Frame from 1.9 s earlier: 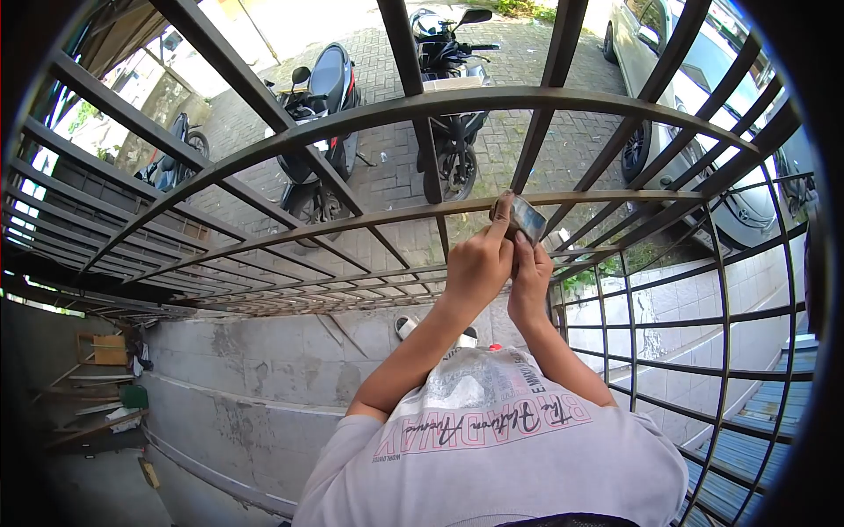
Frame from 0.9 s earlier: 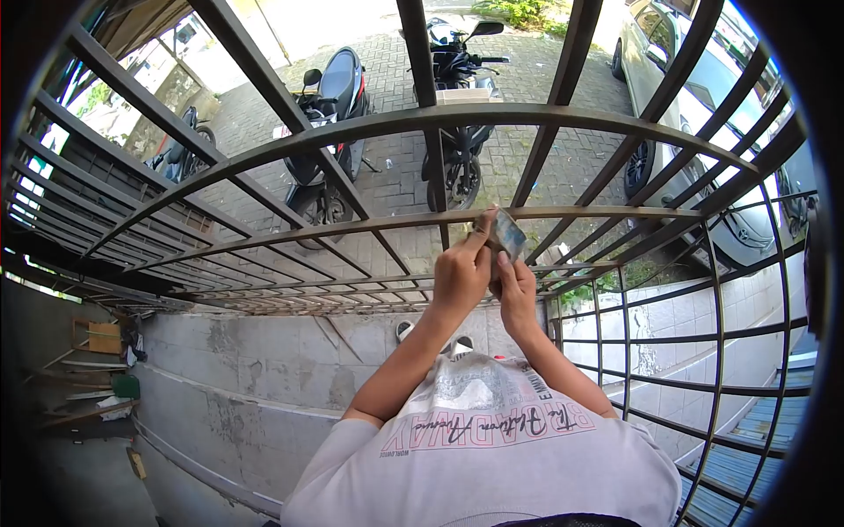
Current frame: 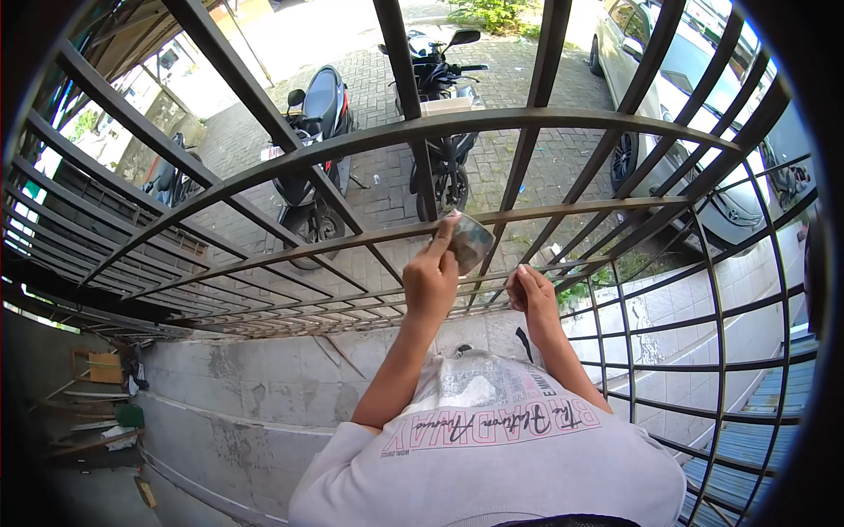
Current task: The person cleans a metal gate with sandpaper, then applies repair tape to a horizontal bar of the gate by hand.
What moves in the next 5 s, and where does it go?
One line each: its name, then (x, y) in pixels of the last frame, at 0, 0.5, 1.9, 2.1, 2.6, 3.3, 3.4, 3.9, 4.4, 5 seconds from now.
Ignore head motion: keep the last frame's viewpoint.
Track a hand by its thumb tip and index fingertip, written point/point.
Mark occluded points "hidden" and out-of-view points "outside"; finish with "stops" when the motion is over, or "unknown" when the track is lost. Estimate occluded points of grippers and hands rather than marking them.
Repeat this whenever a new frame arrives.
worn piece of sandpaper: (470, 242) (501, 240) (379, 368) (381, 366) (386, 361) (498, 229) (482, 237) (482, 237) (491, 280) (492, 306)
left hand: (451, 249)/(462, 210) (478, 246)/(483, 206) (375, 376)/(373, 365) (365, 410)/(362, 404) (378, 363)/(380, 351) (469, 259)/(492, 229) (458, 260)/(481, 230) (451, 265)/(439, 226) (472, 294)/(460, 281) (469, 303)/(463, 297)
right hand: (522, 267)/(513, 288) (518, 253)/(512, 268) (494, 266)/(502, 225) (485, 257)/(499, 208) (469, 268)/(474, 219) (508, 236)/(505, 247) (496, 234)/(491, 246) (483, 240)/(478, 242) (498, 285)/(493, 250) (485, 301)/(481, 268)

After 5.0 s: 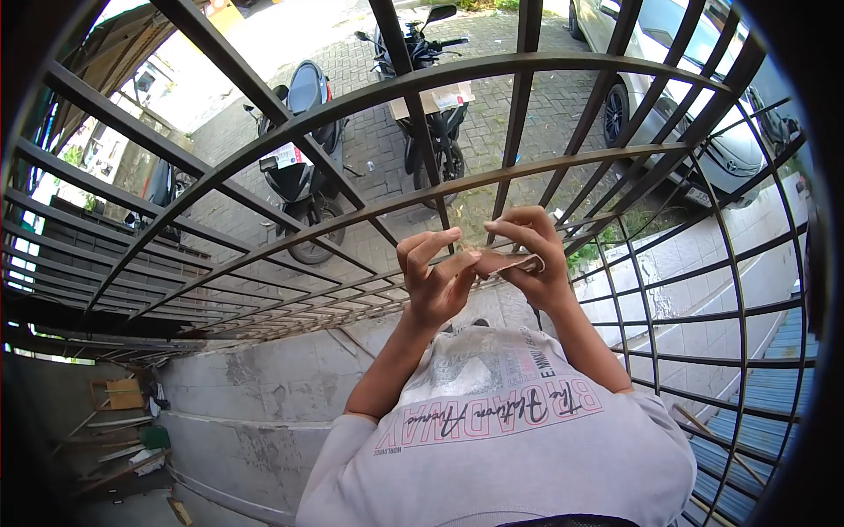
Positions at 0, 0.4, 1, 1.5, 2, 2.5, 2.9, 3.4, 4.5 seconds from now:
worn piece of sandpaper: (506, 263) (485, 267) (497, 209) (483, 215) (502, 216) (480, 217) (490, 217) (509, 213) (509, 213)
left hand: (483, 263)/(476, 257) (468, 246)/(461, 249) (477, 191)/(478, 198) (465, 189)/(469, 206) (477, 186)/(478, 202) (467, 191)/(470, 201) (478, 190)/(478, 205) (490, 186)/(486, 197) (492, 186)/(490, 200)
right hand: (499, 259)/(491, 224) (472, 261)/(478, 259) (491, 193)/(490, 194) (479, 199)/(483, 209) (488, 197)/(490, 204) (478, 193)/(482, 197) (490, 193)/(495, 206) (504, 188)/(505, 206) (506, 184)/(504, 197)

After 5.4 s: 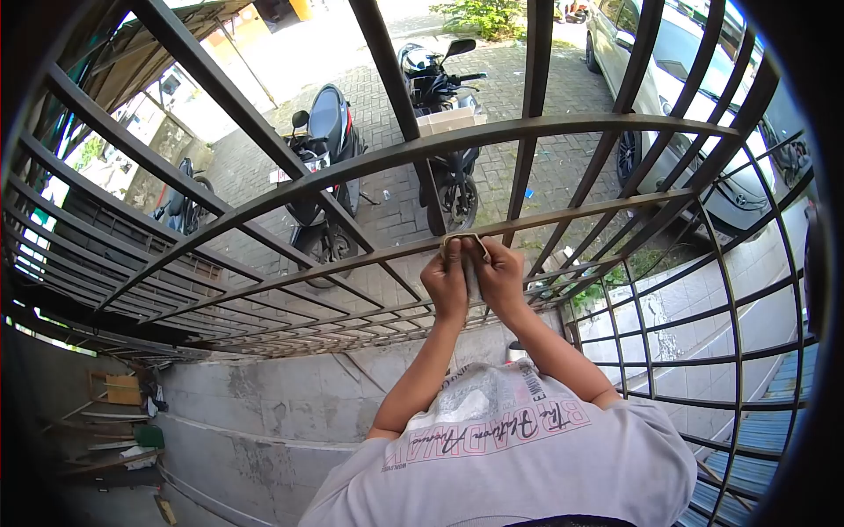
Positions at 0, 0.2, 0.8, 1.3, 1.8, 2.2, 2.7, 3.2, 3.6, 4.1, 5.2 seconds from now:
worn piece of sandpaper: (470, 261) (505, 258) (468, 265) (491, 261) (471, 264) (464, 267) (487, 260) (487, 261) (481, 263) (473, 270) (468, 266)
left hand: (461, 239)/(472, 256) (492, 235)/(493, 252) (459, 243)/(470, 247) (479, 240)/(483, 244) (468, 242)/(474, 250) (459, 243)/(469, 249) (478, 237)/(484, 251) (481, 240)/(485, 256) (479, 237)/(487, 244) (466, 242)/(476, 253) (465, 240)/(474, 248)
right hand: (475, 240)/(476, 246) (504, 235)/(502, 246) (473, 246)/(481, 257) (488, 240)/(486, 246) (475, 243)/(475, 245) (472, 245)/(472, 246) (488, 237)/(482, 239) (492, 236)/(483, 242) (491, 236)/(481, 237) (485, 239)/(477, 249) (477, 242)/(470, 247)

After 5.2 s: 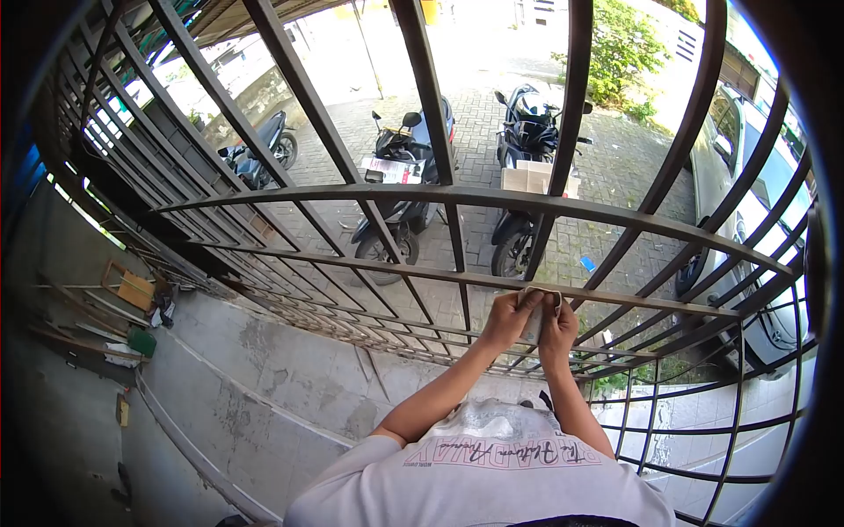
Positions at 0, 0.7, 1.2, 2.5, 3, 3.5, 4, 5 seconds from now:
worn piece of sandpaper: (535, 316) (530, 316) (567, 316) (399, 358) (388, 366) (349, 387) (383, 387) (460, 375)
left hand: (542, 293)/(546, 302) (536, 294)/(535, 311) (566, 300)/(553, 320) (390, 342)/(396, 355) (377, 349)/(381, 361) (369, 365)/(364, 374) (375, 367)/(365, 380) (456, 358)/(461, 361)
right hand: (551, 298)/(543, 300) (543, 298)/(537, 300) (571, 303)/(565, 305) (500, 313)/(559, 298) (534, 312)/(565, 290) (525, 314)/(546, 289) (537, 311)/(550, 283) (506, 356)/(517, 333)

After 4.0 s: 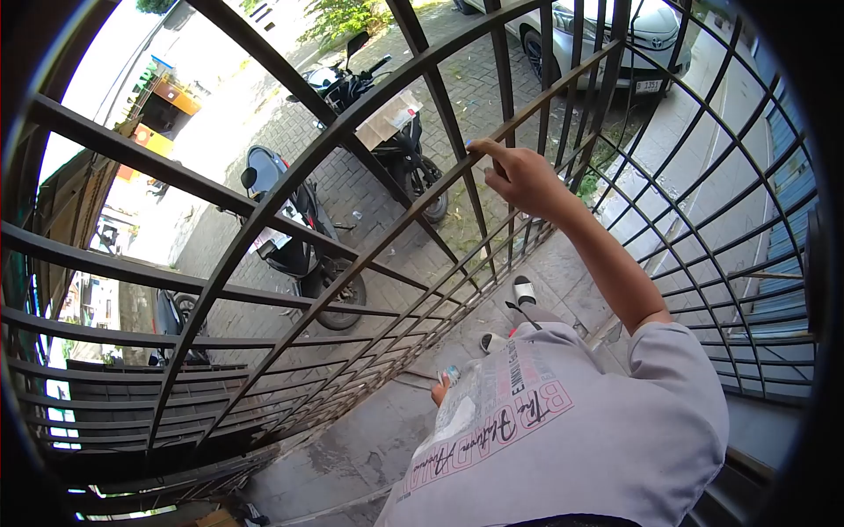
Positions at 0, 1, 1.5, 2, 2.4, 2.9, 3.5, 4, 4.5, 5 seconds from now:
worn piece of sandpaper: (450, 375) (495, 289) (575, 175) (589, 168) (575, 191) (549, 216) (545, 213) (534, 202) (528, 175) (510, 180)
left hand: (426, 369)/(432, 387) (478, 280)/(483, 280) (562, 185)/(560, 176) (607, 183)/(577, 187) (560, 208)/(545, 205) (524, 214)/(516, 211) (526, 212)/(519, 210) (521, 187)/(512, 191) (501, 158)/(502, 170) (488, 162)/(495, 170)
right hand: (494, 172)/(478, 143) (513, 225)/(499, 204) (591, 171)/(581, 153) (599, 179)/(598, 155) (568, 191)/(554, 161) (546, 213)/(538, 212) (542, 208)/(534, 205) (524, 182)/(519, 187) (524, 160)/(517, 165) (501, 161)/(497, 160)

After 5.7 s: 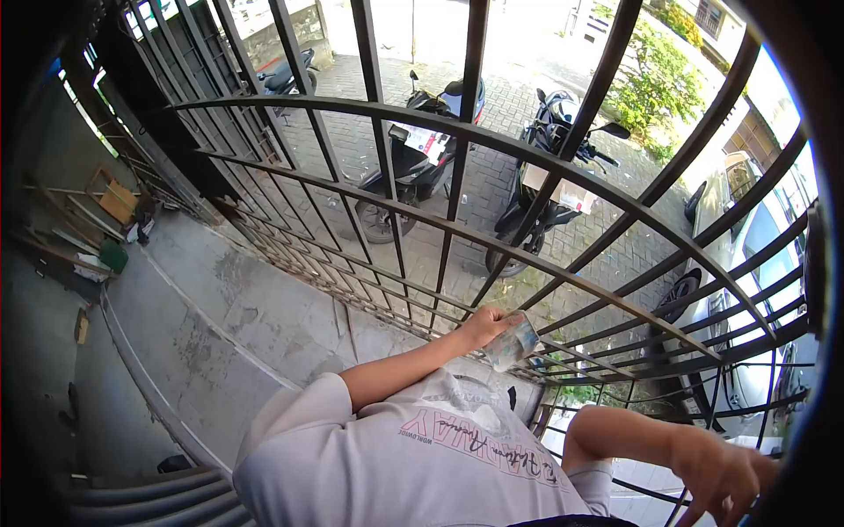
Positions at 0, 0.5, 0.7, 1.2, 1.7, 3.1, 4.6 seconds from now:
worn piece of sandpaper: (512, 343) (513, 352) (525, 363) (548, 381) (565, 376) (564, 309) (565, 308)
left hand: (520, 319)/(513, 336) (521, 328)/(515, 345) (534, 335)/(530, 351) (553, 357)/(542, 375) (571, 350)/(558, 365) (570, 280)/(565, 294) (571, 284)/(556, 304)

